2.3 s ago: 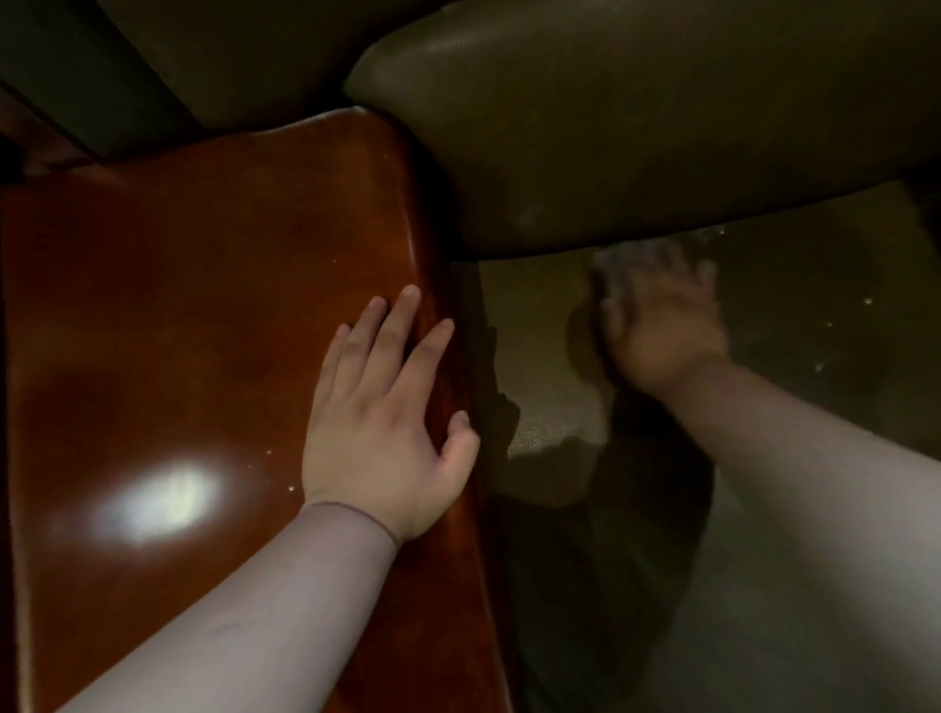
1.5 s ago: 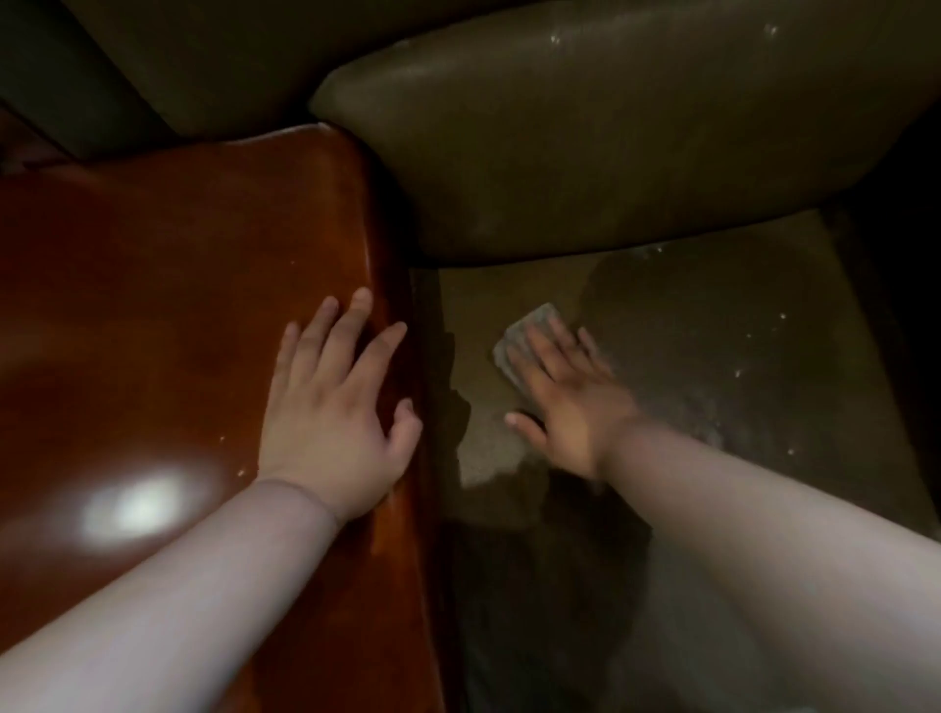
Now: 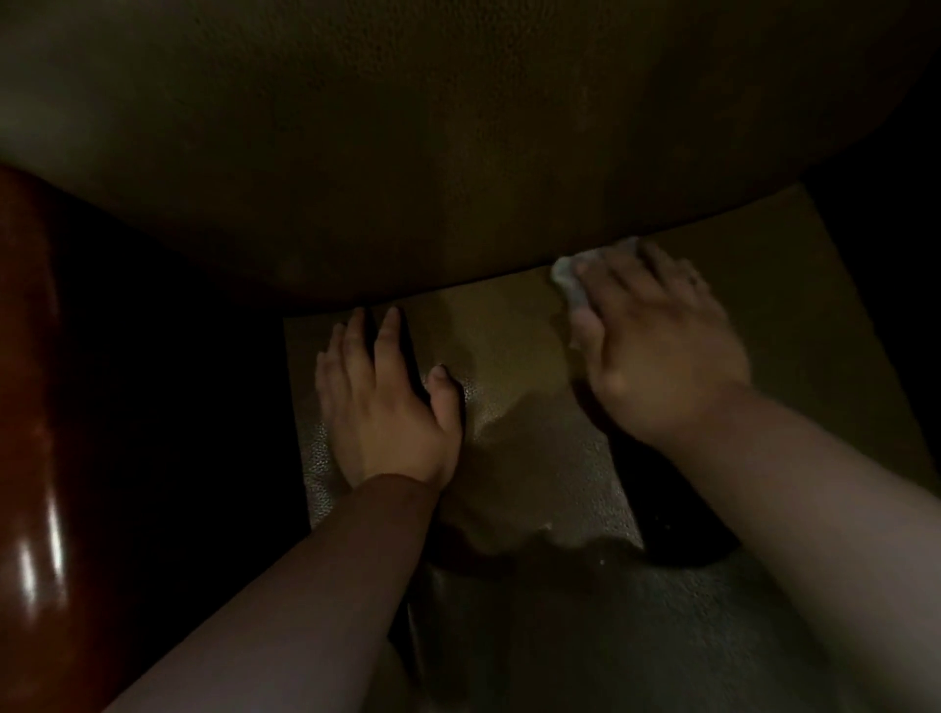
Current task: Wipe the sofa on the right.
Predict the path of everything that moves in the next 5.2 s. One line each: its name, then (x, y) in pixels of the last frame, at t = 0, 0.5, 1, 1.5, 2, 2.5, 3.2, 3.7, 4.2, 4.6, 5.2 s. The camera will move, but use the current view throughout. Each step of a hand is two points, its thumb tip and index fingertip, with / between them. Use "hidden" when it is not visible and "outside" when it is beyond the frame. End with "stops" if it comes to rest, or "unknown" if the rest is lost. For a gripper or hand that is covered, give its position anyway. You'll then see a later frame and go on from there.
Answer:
small grey cloth: (591, 272) (722, 244) (699, 256) (715, 254) (758, 265) (821, 229) (743, 402) (756, 447) (754, 429) (603, 457) (739, 385)
left hand: (432, 365)/(381, 311) (433, 364)/(382, 311) (438, 362)/(390, 307) (627, 340)/(596, 262) (620, 334)/(590, 259) (619, 333)/(592, 258) (623, 337)/(595, 264) (585, 455)/(568, 362) (581, 458)/(562, 364) (526, 510)/(510, 414) (460, 581)/(436, 480)
right hand: (582, 302)/(588, 255) (698, 267)/(718, 232) (636, 300)/(654, 252) (678, 295)/(701, 240) (720, 314)/(749, 241) (787, 263)/(792, 215) (708, 479)/(717, 386) (748, 521)/(734, 429) (747, 508)/(735, 409) (610, 531)/(579, 428) (693, 421)/(714, 352)

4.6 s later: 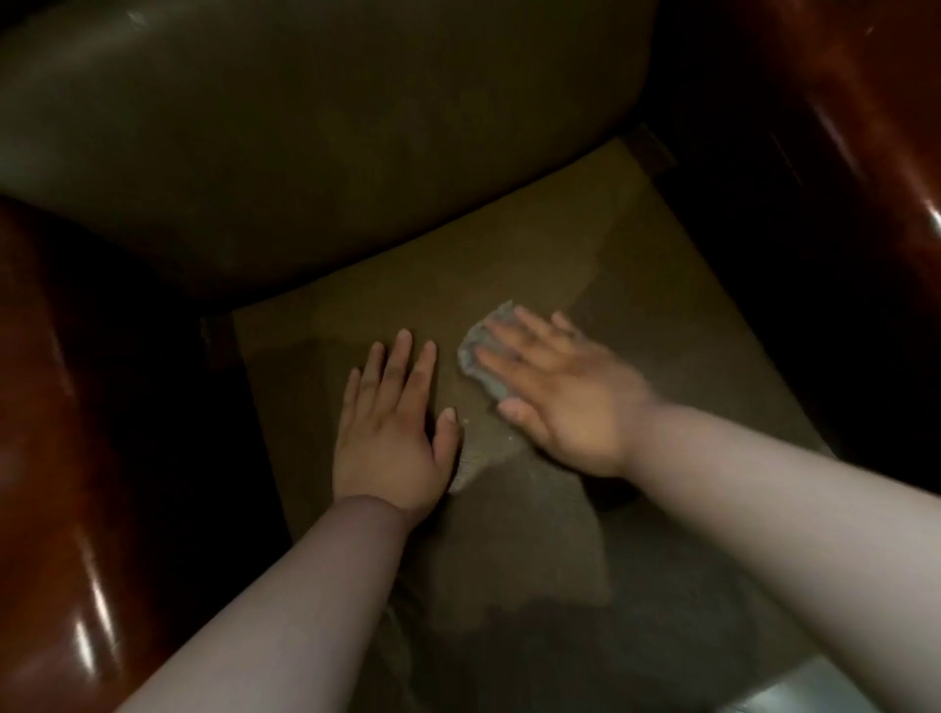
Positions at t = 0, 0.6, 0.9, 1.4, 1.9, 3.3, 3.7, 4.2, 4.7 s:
small grey cloth: (491, 347) (587, 281) (516, 428) (635, 455) (806, 451) (789, 401) (795, 432) (736, 354) (703, 288)
left hand: (448, 407)/(427, 342) (407, 476)/(378, 406) (420, 467)/(375, 400) (526, 487)/(508, 403) (638, 450)/(612, 365) (657, 457)/(636, 377) (597, 366)/(571, 294) (580, 370)/(554, 302) (575, 377)/(549, 313)
right hand: (500, 394)/(476, 335) (559, 314)/(570, 265) (527, 492)/(506, 430) (641, 512)/(627, 447) (783, 507)/(787, 440) (730, 426)/(780, 378) (751, 464)/(783, 416) (698, 391)/(731, 326) (664, 331)/(694, 264)

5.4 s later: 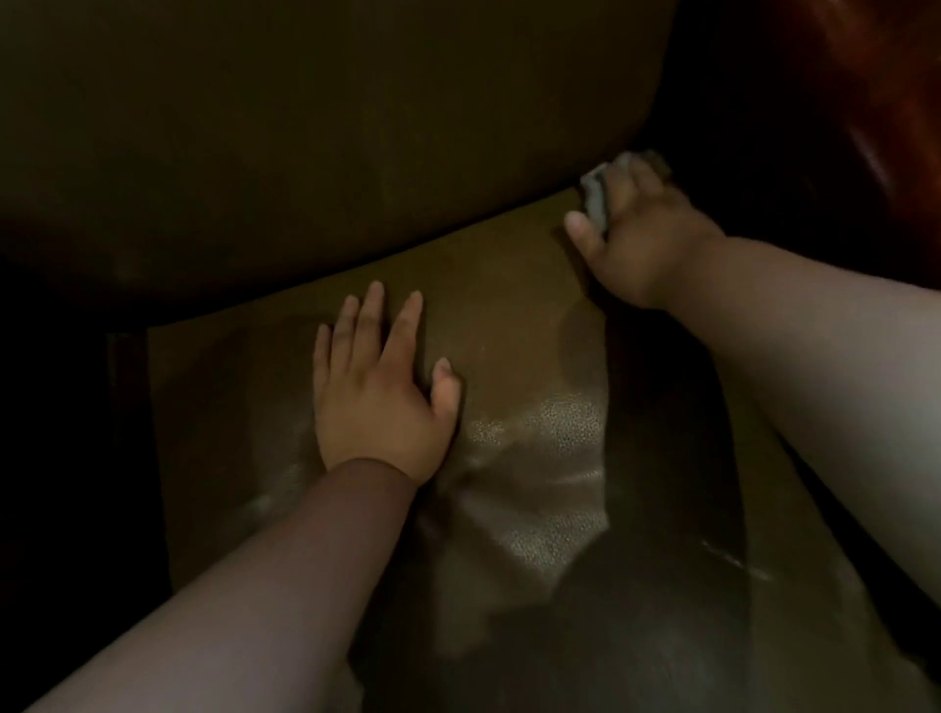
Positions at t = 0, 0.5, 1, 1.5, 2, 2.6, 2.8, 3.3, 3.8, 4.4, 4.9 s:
small grey cloth: (609, 188) (635, 265) (481, 327) (380, 419) (214, 534) outside (379, 548) (539, 525) (421, 432) (115, 600) hidden
left hand: (441, 359)/(411, 290) (439, 361)/(407, 298) (294, 564)/(270, 465) outside outside outside outside outside outside outside unknown
right hand: (564, 218)/(606, 155) (595, 297)/(637, 245) (432, 376)/(465, 308) (319, 483)/(373, 405) (183, 619)/(210, 513) outside (343, 630)/(377, 524) (469, 577)/(541, 494) (364, 478)/(419, 409) (65, 680)/(145, 557) unknown

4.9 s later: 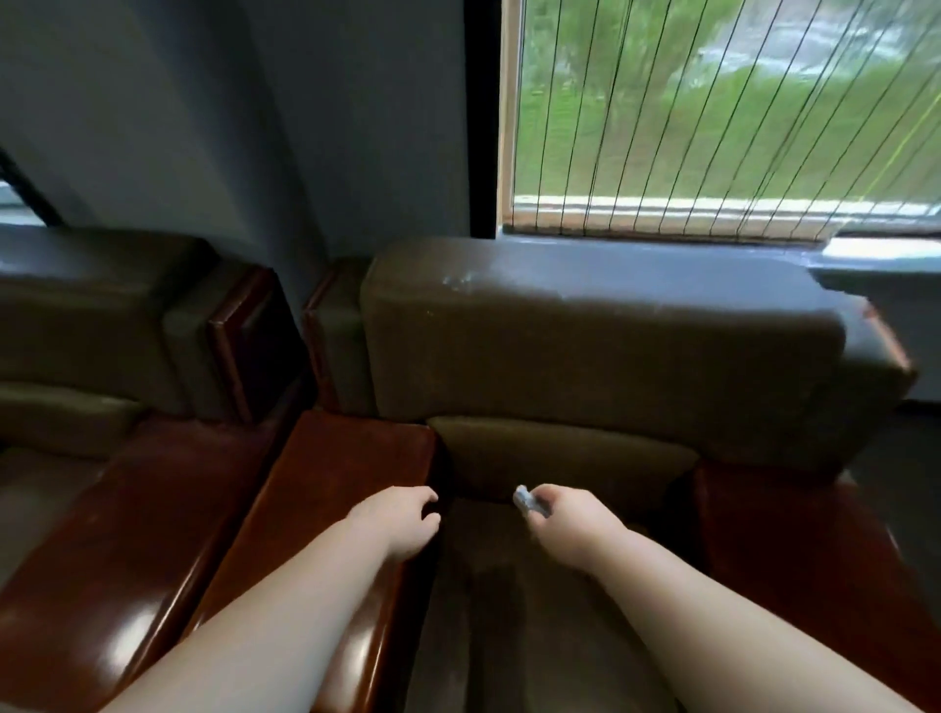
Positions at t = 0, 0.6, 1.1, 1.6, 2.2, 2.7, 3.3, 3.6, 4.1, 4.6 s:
small grey cloth: (526, 500) (504, 368) (421, 259) (376, 254) (410, 232) (413, 238) (404, 266) (439, 240) (443, 255) (444, 239)
left hand: (437, 513)/(436, 494) (409, 359)/(408, 347) (372, 275)/(364, 265) (374, 293)/(373, 284) (372, 289)/(369, 273) (375, 291)/(371, 273) (374, 288)/(371, 273) (373, 284)/(371, 275) (385, 263)/(382, 248) (420, 259)/(423, 244)
right hand: (528, 509)/(527, 499) (503, 373)/(509, 380) (419, 265)/(426, 270) (376, 261)/(383, 244) (396, 241)/(408, 224) (385, 251)/(421, 232) (379, 288)/(402, 264) (422, 253)/(439, 236) (434, 271)/(441, 248) (428, 253)/(435, 240)

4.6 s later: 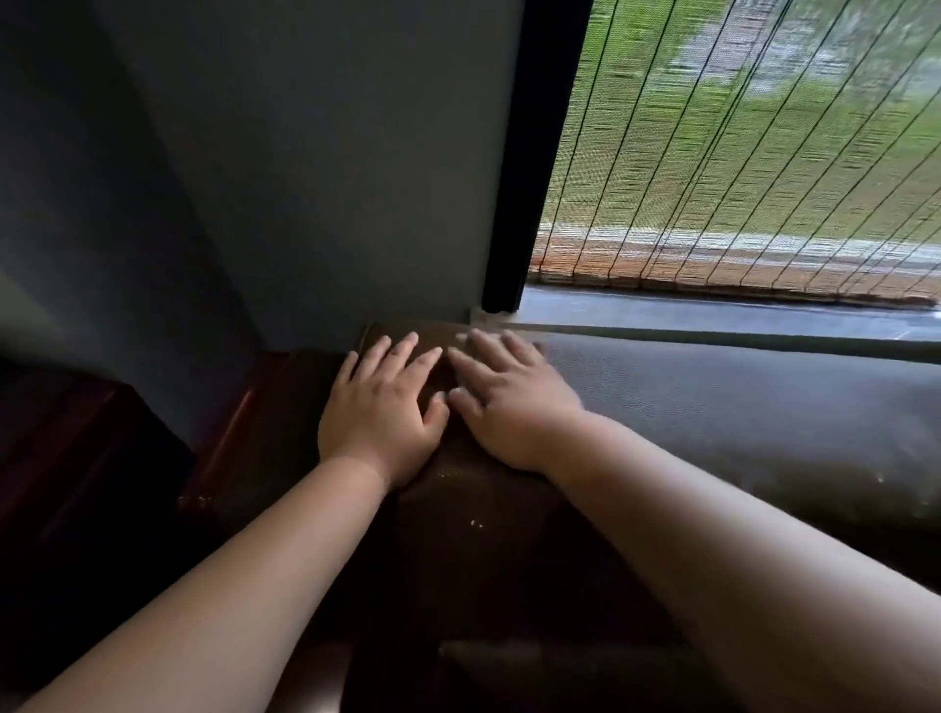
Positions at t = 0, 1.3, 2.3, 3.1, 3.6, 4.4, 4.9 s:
small grey cloth: (482, 347) (763, 393) (714, 427) (876, 452) (872, 448) outside outside
left hand: (439, 394)/(434, 347) (603, 398)/(582, 354) (610, 399)/(585, 356) (607, 398)/(586, 356) (819, 438)/(794, 386) (842, 448)/(808, 395) (845, 448)/(810, 396)
right hand: (457, 383)/(459, 341) (717, 418)/(716, 377) (703, 485)/(677, 432) (835, 492)/(821, 439) (858, 492)/(834, 437) (934, 387)/(924, 353) outside/(934, 431)

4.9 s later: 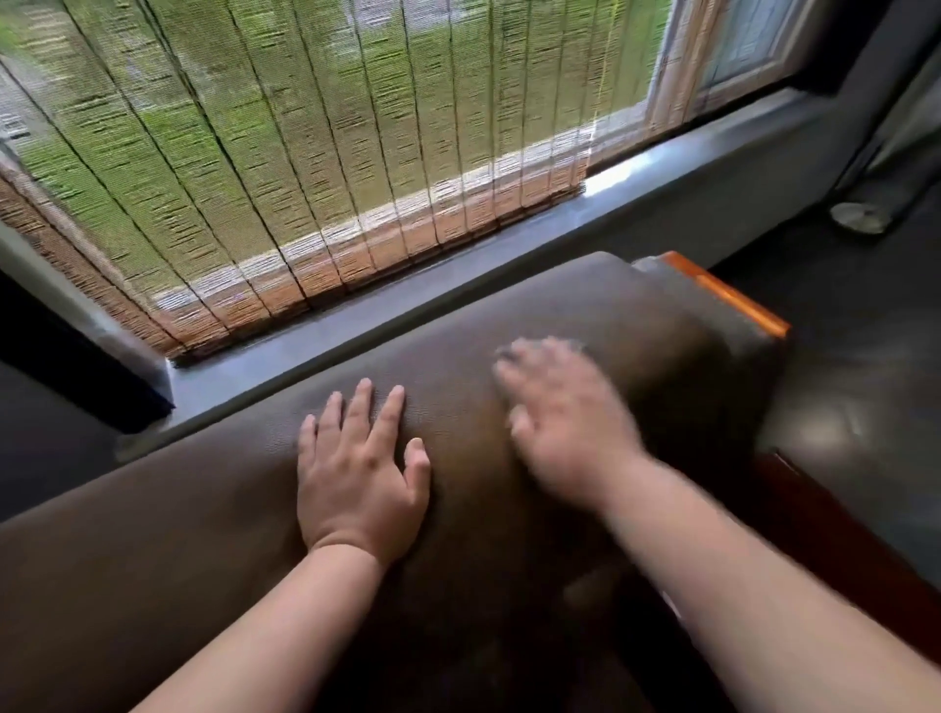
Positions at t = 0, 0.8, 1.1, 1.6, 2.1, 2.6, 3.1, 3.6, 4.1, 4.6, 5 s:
small grey cloth: (534, 354) (665, 425) (595, 480) (652, 488) (693, 480) (691, 484) (664, 433) (595, 480) (581, 513) (490, 557) (436, 581)
left hand: (414, 441)/(393, 391) (422, 437)/(395, 387) (440, 454)/(421, 396) (572, 460)/(595, 389) (574, 461)/(589, 389) (575, 458)/(590, 386) (576, 459)/(584, 387) (571, 448)/(578, 380) (569, 458)/(583, 385) (375, 536)/(386, 451) (378, 551)/(390, 459)
right hand: (517, 406)/(506, 362) (640, 436)/(686, 423) (560, 494)/(621, 452) (630, 488)/(669, 477) (697, 475)/(718, 472) (682, 475)/(708, 475) (634, 441)/(671, 410) (560, 500)/(597, 457) (543, 527)/(586, 486) (455, 579)/(501, 536) (399, 608)/(447, 554)

